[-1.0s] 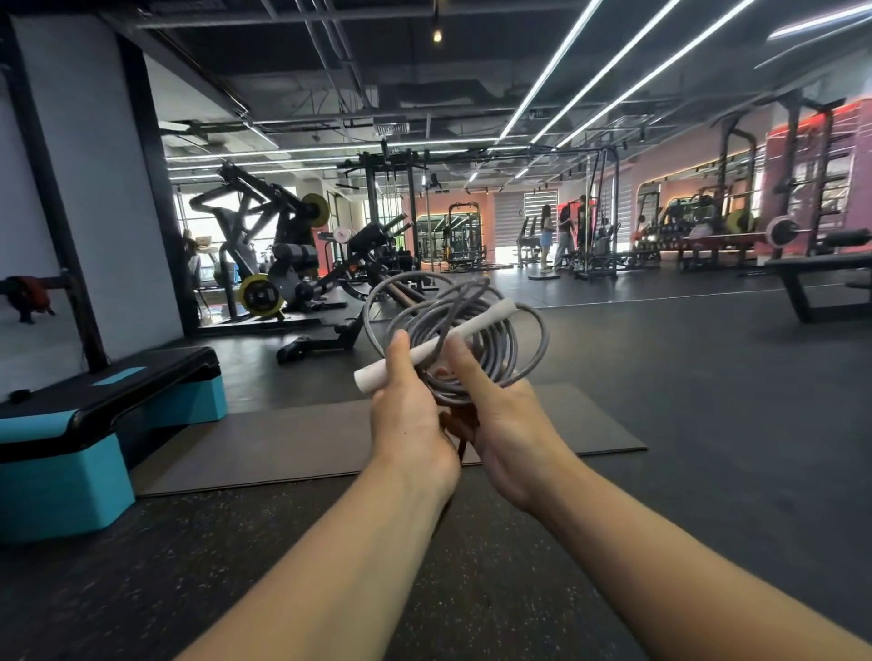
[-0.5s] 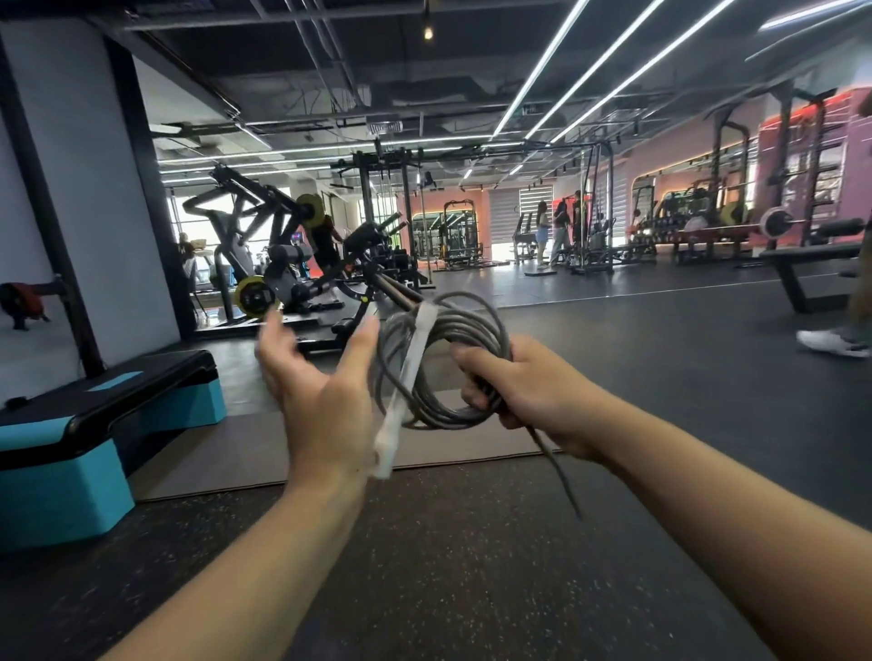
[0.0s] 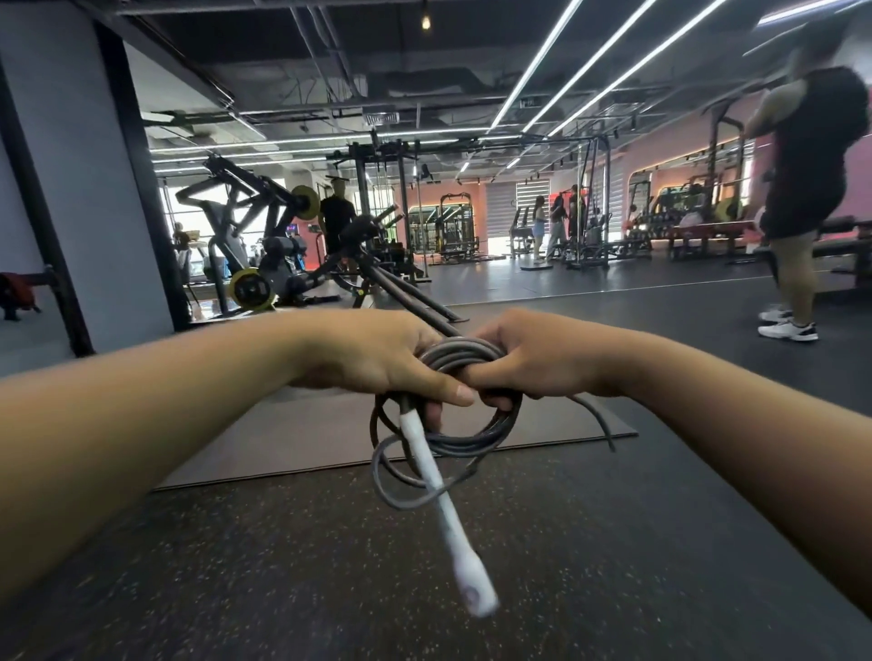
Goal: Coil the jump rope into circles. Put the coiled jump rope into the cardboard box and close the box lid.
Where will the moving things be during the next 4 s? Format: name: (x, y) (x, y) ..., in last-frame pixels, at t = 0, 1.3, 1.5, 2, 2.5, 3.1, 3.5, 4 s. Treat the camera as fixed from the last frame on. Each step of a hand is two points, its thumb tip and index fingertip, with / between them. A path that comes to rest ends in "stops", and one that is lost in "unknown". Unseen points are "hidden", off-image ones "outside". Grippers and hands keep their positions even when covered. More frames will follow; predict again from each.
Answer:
gray jump rope with white handle: (447, 406) (415, 367) (393, 406) (272, 497) outside hidden outside outside
left hand: (470, 391)/(455, 388) (384, 374)/(358, 364) (388, 422)/(341, 410) (254, 457)/(245, 453) outside unknown
right hand: (461, 381)/(474, 397) (439, 364)/(438, 382) (411, 375)/(417, 403) (248, 455)/(243, 452) outside outside outside outside

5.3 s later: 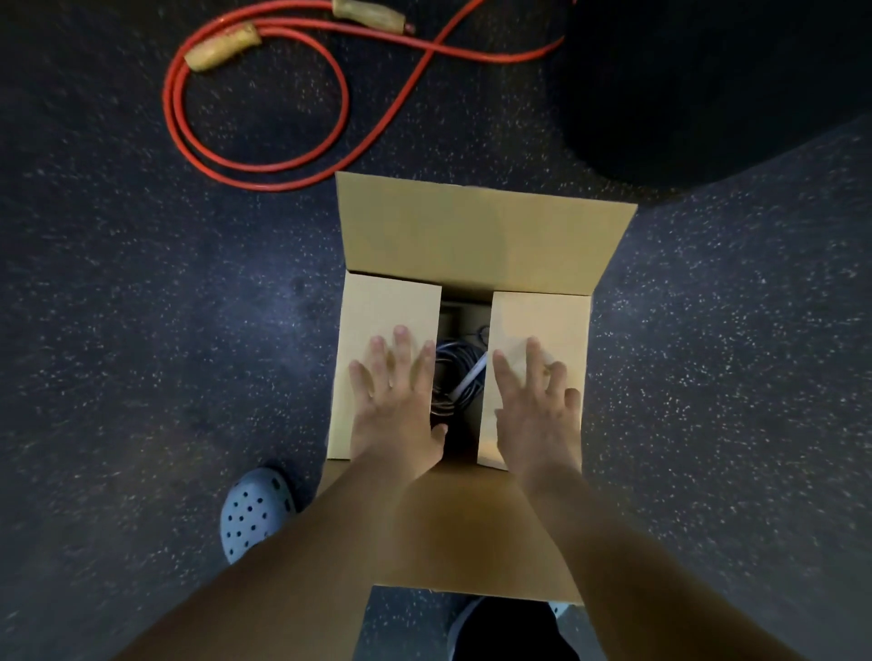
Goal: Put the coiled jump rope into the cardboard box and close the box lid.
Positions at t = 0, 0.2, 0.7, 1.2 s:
left hand: (443, 414)/(423, 336) (438, 412)/(425, 334) (435, 572)/(468, 488) (459, 470)/(438, 322)
right hand: (507, 409)/(503, 344) (497, 398)/(500, 340) (486, 271)/(505, 188) (479, 346)/(487, 295)

